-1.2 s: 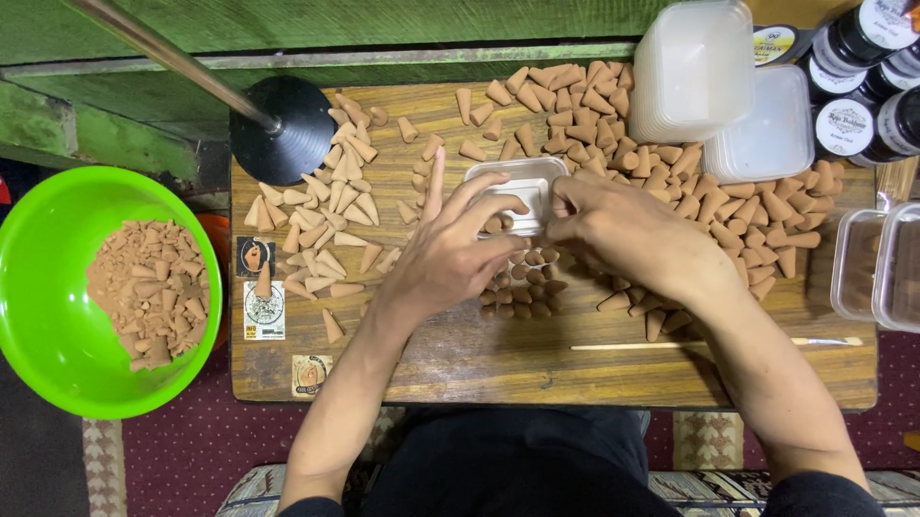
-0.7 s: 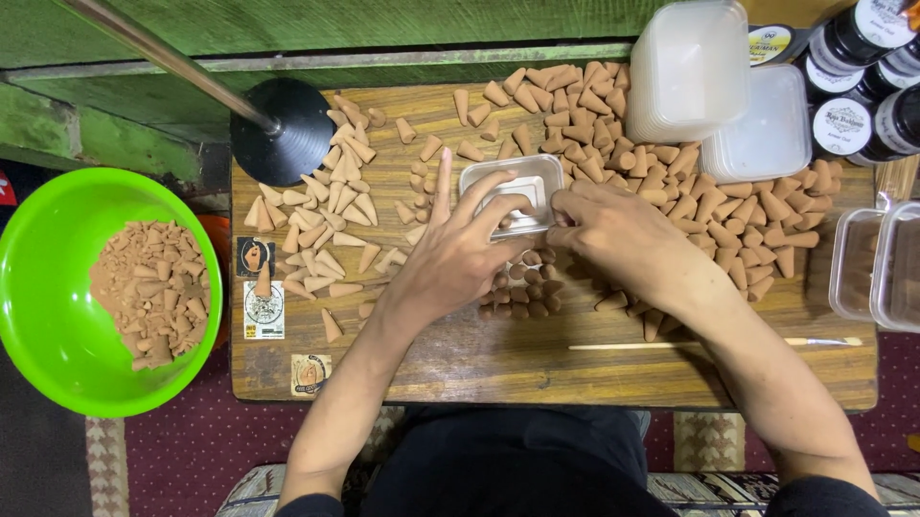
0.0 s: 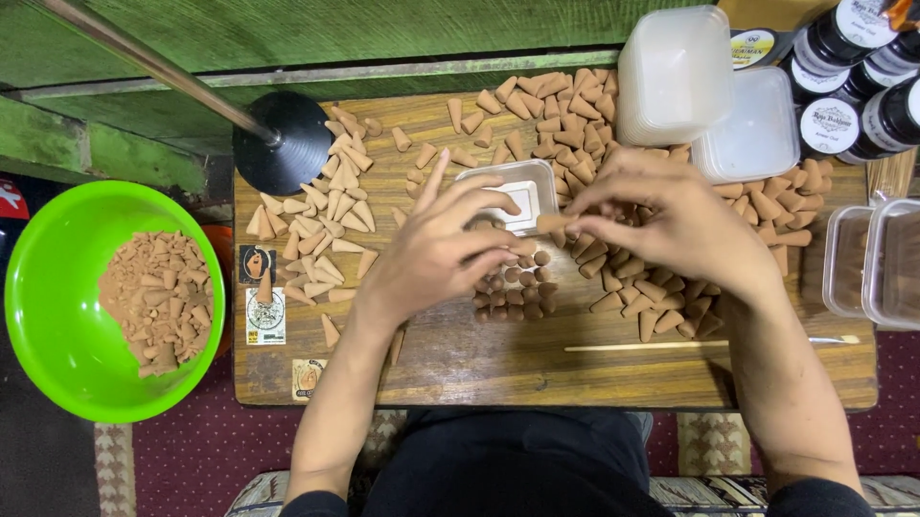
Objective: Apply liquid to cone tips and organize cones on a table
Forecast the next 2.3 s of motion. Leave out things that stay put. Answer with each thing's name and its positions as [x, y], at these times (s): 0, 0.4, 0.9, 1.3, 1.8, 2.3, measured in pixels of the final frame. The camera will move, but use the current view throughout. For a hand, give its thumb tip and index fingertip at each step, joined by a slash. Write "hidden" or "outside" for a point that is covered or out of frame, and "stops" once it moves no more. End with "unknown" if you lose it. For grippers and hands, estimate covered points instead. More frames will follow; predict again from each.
brown incense cone: [553, 223] [535, 190] [523, 205] [515, 216] [507, 228] [507, 228]
brown incense cone: [522, 247] [466, 212] [457, 189] [460, 191] [465, 194] [468, 195]
left hand: [521, 258]/[522, 249] [476, 223]/[476, 202] [470, 203]/[466, 176] [473, 201]/[465, 188] [474, 204]/[467, 191] [476, 205]/[471, 193]
right hand: [581, 230]/[570, 212] [539, 214]/[533, 185] [532, 222]/[515, 209] [520, 229]/[502, 213] [522, 228]/[497, 215] [535, 229]/[516, 210]

